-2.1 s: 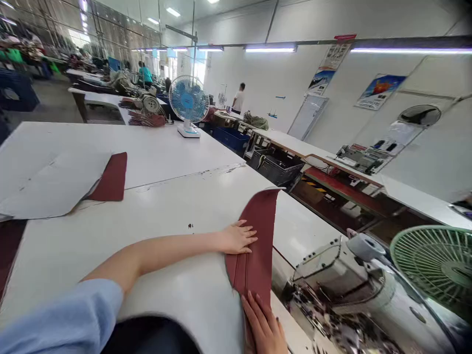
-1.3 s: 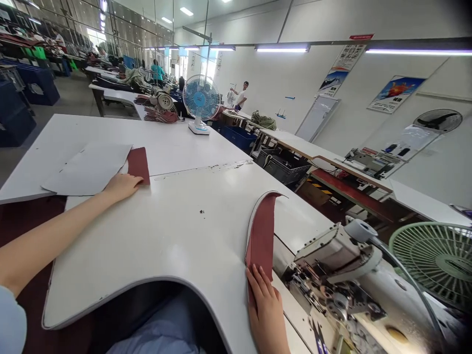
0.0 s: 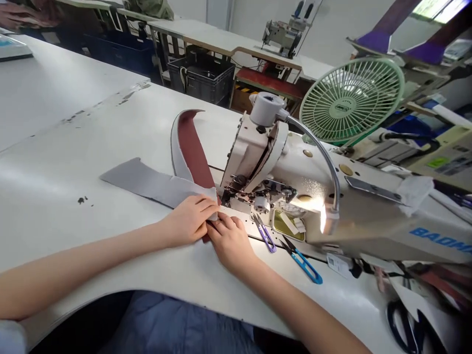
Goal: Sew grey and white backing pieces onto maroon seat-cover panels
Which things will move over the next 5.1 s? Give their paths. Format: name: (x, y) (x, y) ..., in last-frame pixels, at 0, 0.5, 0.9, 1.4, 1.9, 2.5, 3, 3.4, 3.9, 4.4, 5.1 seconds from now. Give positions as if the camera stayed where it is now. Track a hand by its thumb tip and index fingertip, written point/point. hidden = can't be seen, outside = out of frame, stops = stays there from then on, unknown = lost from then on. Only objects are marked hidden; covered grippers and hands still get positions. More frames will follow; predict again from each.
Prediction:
curved maroon seat-cover panel: (192, 157) (195, 161) (196, 160) (201, 159) (202, 155) (202, 153) (203, 152) (201, 149) (202, 142) (209, 136) (217, 133)
grey-backed maroon strip: (156, 184) (178, 181) (181, 180) (186, 179) (185, 177) (188, 174) (191, 174) (194, 173) (201, 172) (202, 164) (198, 156)
left hand: (206, 222)/(222, 211) (205, 214)/(221, 211) (205, 213)/(223, 206) (206, 212)/(223, 210) (210, 209)/(225, 205) (212, 209)/(225, 208) (212, 211)/(224, 210) (212, 208)/(226, 205) (217, 208)/(222, 211) (221, 202)/(225, 207) (223, 194)/(224, 202)
right hand: (211, 232)/(205, 226) (218, 233)/(209, 221) (215, 235)/(209, 225) (215, 235)/(210, 228) (223, 229)/(218, 225) (223, 230)/(218, 227) (221, 230)/(219, 227) (225, 227)/(222, 223) (225, 229)/(220, 223) (225, 223)/(219, 213) (224, 216)/(221, 202)

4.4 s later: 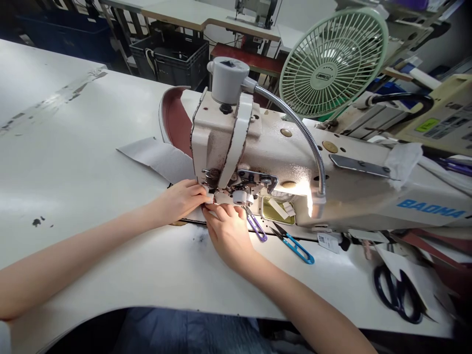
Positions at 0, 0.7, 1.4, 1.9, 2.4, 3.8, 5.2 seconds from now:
curved maroon seat-cover panel: (176, 125) (187, 121) (191, 117) (190, 114) (160, 154) (160, 157) (164, 156)
grey-backed maroon strip: (162, 160) (164, 153) (163, 148) (162, 150) (120, 195) (126, 188) (131, 186)
left hand: (202, 199)/(209, 203) (204, 189)/(207, 197) (203, 187)/(203, 197) (202, 186)/(204, 188) (172, 228)/(183, 224) (177, 222)/(191, 219) (175, 223)/(196, 216)
right hand: (209, 220)/(203, 210) (210, 212)/(205, 197) (240, 206)/(238, 205) (265, 192)/(263, 189) unknown

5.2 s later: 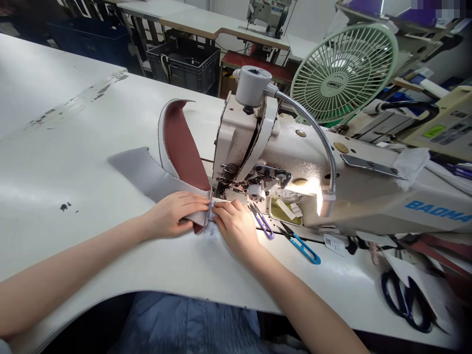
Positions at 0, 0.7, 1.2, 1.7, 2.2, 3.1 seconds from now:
curved maroon seat-cover panel: (183, 152) (183, 152) (181, 152) (197, 139) (196, 136) (205, 126)
grey-backed maroon strip: (153, 178) (152, 178) (151, 177) (170, 166) (170, 163) (181, 150)
small white fabric tab: (212, 211) (215, 209) (212, 204) (220, 200) (220, 199) hidden
left hand: (190, 216)/(209, 210) (188, 222)/(210, 215) (190, 220)/(209, 206) (207, 206)/(222, 195) (205, 204)/(220, 196) (212, 188)/(219, 187)
right hand: (215, 215)/(213, 211) (229, 216)/(218, 215) (214, 218)/(207, 211) (227, 207)/(222, 198) (225, 209)/(220, 204) (225, 206)/(222, 195)

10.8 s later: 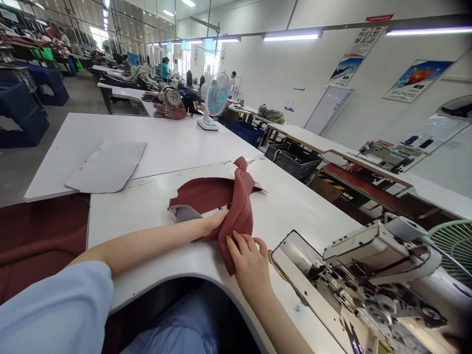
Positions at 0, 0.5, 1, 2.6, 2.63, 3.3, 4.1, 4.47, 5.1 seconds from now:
curved maroon seat-cover panel: (205, 193) (205, 193) (205, 193) (226, 192) (225, 194) (221, 195) stops
grey-backed maroon strip: (186, 212) (186, 212) (184, 209) (225, 210) (224, 211) (250, 233) (248, 235) (249, 236) (251, 239)
long stitched maroon panel: (237, 211) (252, 238) (237, 230) (208, 265) (211, 265) (233, 291) (252, 299) (251, 302) (258, 306)
small white fabric tab: hidden hidden hidden (212, 192) (211, 199) (239, 237) stops
right hand: (234, 248)/(227, 238) (265, 267)/(252, 245) (228, 270)/(226, 241) (230, 291)/(227, 271) (230, 296)/(227, 276) (280, 320)/(277, 293) (288, 317)/(286, 292) (291, 324)/(288, 298) (297, 327)/(294, 302)

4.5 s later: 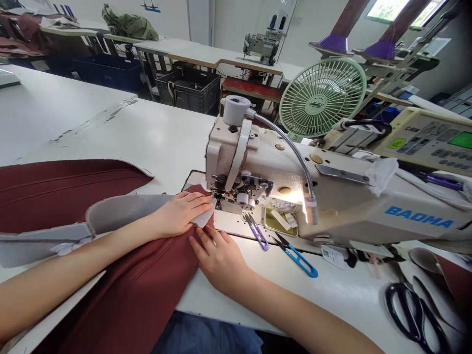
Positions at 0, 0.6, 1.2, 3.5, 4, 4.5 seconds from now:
curved maroon seat-cover panel: (66, 190) (66, 190) (66, 190) (64, 180) (78, 179) (64, 185)
grey-backed maroon strip: (136, 209) (143, 210) (143, 209) (157, 181) (153, 183) (139, 198)
long stitched maroon panel: (140, 285) (152, 280) (148, 284) (137, 253) (142, 250) (128, 270)
small white fabric tab: (69, 246) (69, 246) (69, 246) (106, 177) (105, 180) (85, 199)
left hand: (191, 217)/(212, 207) (198, 217)/(216, 205) (201, 216)/(211, 216) (211, 194)/(213, 195) (214, 192)/(214, 196) (205, 206)/(207, 209)
right hand: (199, 255)/(192, 237) (205, 253)/(199, 235) (212, 258)/(210, 258) (196, 229)/(198, 208) (239, 217)/(239, 219) (261, 214)/(258, 212)

